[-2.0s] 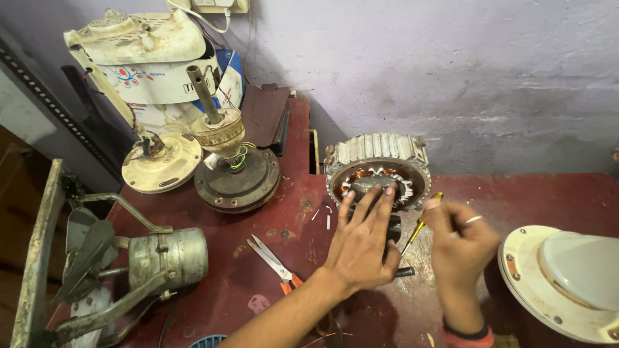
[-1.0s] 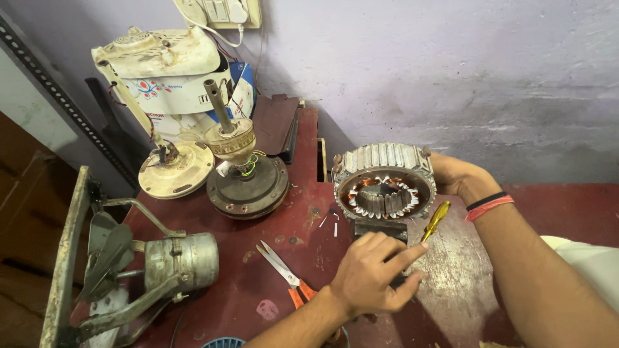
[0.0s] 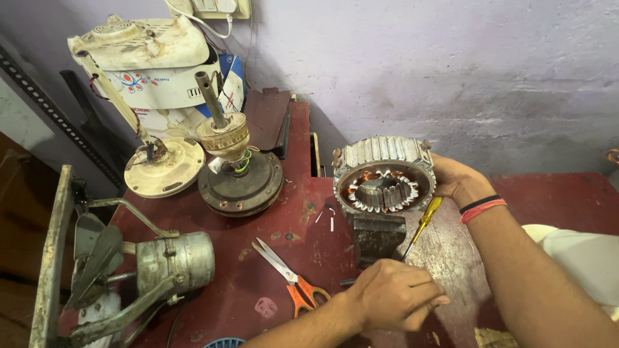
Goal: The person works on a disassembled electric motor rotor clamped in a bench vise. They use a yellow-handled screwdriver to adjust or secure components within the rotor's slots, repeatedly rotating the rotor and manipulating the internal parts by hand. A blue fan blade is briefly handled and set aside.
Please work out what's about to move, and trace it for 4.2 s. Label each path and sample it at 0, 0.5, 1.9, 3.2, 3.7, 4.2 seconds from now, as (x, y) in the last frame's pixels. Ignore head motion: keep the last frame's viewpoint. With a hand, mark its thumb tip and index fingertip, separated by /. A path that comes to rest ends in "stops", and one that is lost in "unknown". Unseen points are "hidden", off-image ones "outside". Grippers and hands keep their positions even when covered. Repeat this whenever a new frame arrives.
left hand: (442, 301)/(429, 300) (444, 312)/(434, 305) outside/(454, 344) outside outside/(449, 341) (456, 332)/(455, 304)
right hand: (407, 160)/(397, 157) (409, 154)/(397, 163) (444, 185)/(408, 172) (396, 213)/(400, 171) (386, 213)/(393, 178) (397, 212)/(404, 168)

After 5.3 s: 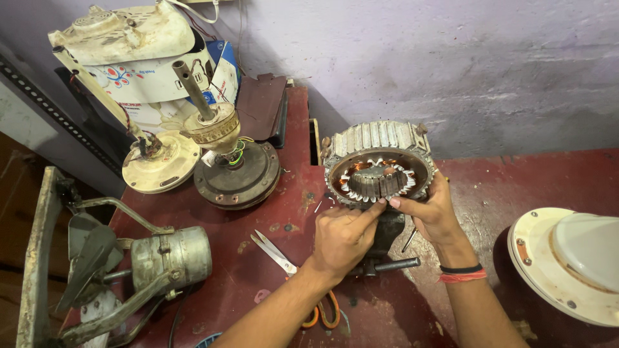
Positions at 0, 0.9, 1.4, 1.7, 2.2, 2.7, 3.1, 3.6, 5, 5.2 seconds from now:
yellow-handled screwdriver: (414, 233) (414, 233) (414, 233) (414, 233) (414, 233) (414, 233) (414, 233) (414, 233) (421, 219) (456, 209)
left hand: (372, 215)/(384, 200) (378, 215)/(376, 209) (372, 213)/(382, 198) (374, 215)/(382, 202) (377, 214)/(380, 201) (377, 211)/(376, 202) (376, 212)/(376, 203) (378, 212)/(375, 204) (366, 227)/(373, 207) (363, 227)/(373, 208)
right hand: (391, 201)/(400, 160) (386, 206)/(388, 172) (391, 203)/(395, 162) (398, 204)/(399, 160) (393, 206)/(393, 165) (389, 207)/(390, 170) (388, 205)/(388, 174) (385, 204)/(385, 172) (418, 225)/(421, 231) (446, 224)/(444, 227)

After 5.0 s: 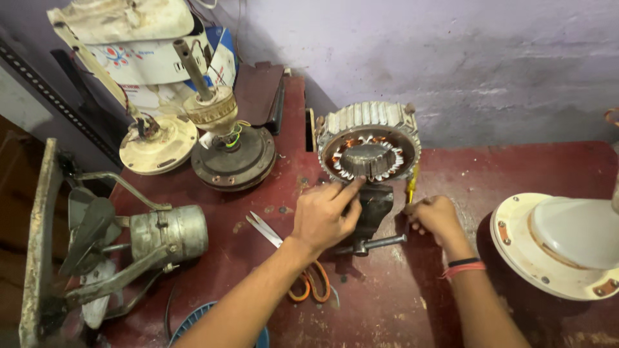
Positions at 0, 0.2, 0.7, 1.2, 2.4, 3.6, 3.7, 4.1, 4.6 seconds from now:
yellow-handled screwdriver: (410, 201) (443, 188) (426, 242) (411, 242) (418, 240) (408, 246) (407, 243) (404, 246) (421, 247)
right hand: (407, 207)/(410, 214) (433, 204)/(431, 207) (389, 202)/(398, 197) (379, 202)/(388, 196) (389, 203)/(398, 200) (380, 203)/(388, 199) (379, 202)/(388, 200) (377, 204)/(385, 201) (389, 202)/(397, 201)

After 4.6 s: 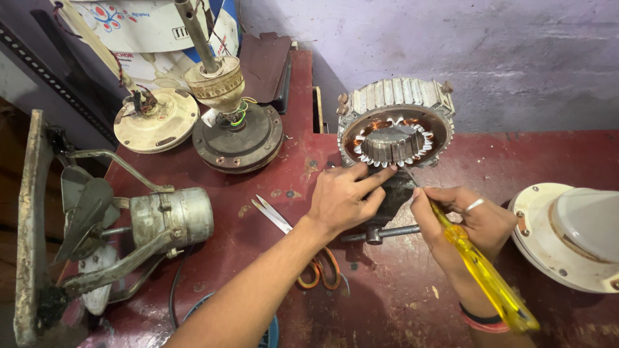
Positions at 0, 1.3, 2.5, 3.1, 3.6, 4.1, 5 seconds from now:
yellow-handled screwdriver: (457, 237) (462, 231) (428, 236) (436, 255) (478, 287) (493, 304) (486, 265)
right hand: (421, 189)/(429, 187) (417, 186)/(426, 184) (394, 181)/(403, 183) (395, 187)/(403, 188) (419, 195)/(430, 196) (425, 197)/(433, 200) (425, 193)/(434, 195)

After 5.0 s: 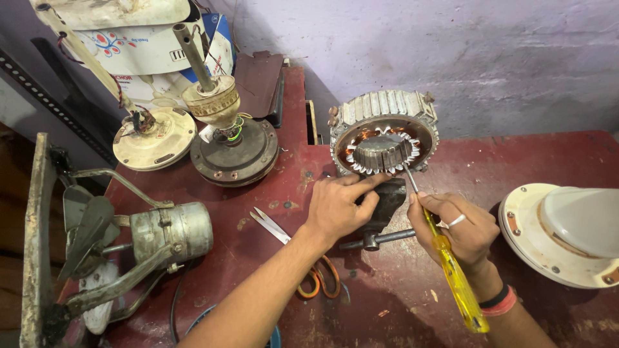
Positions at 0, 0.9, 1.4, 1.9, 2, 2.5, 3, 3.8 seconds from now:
yellow-handled screwdriver: (441, 244) (432, 234) (434, 235) (472, 213) (456, 225) (419, 259) stops
right hand: (414, 196)/(422, 198) (407, 190)/(415, 191) (411, 194)/(419, 195) (456, 212)/(457, 221) (442, 226)/(451, 227) (440, 189)/(454, 196) (404, 116)/(389, 110) (401, 117)/(390, 120)

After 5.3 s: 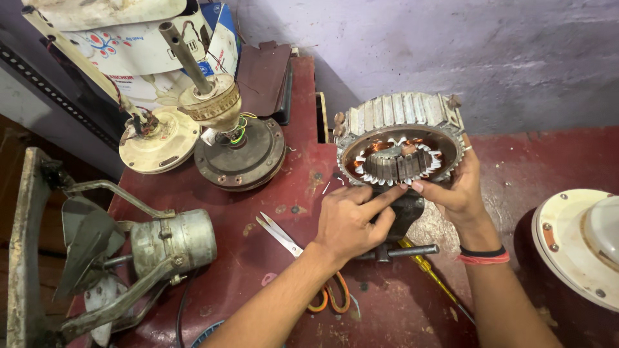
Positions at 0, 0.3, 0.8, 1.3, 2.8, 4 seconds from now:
left hand: (387, 207)/(403, 187) (389, 207)/(404, 188) (389, 210)/(403, 190) (390, 208)/(403, 190) (379, 209)/(393, 194) (392, 210)/(411, 184)
right hand: (416, 183)/(432, 131) (415, 185)/(431, 134) (410, 186)/(419, 138) (417, 188)/(422, 144) (416, 190)/(413, 145) (411, 193)/(411, 152)

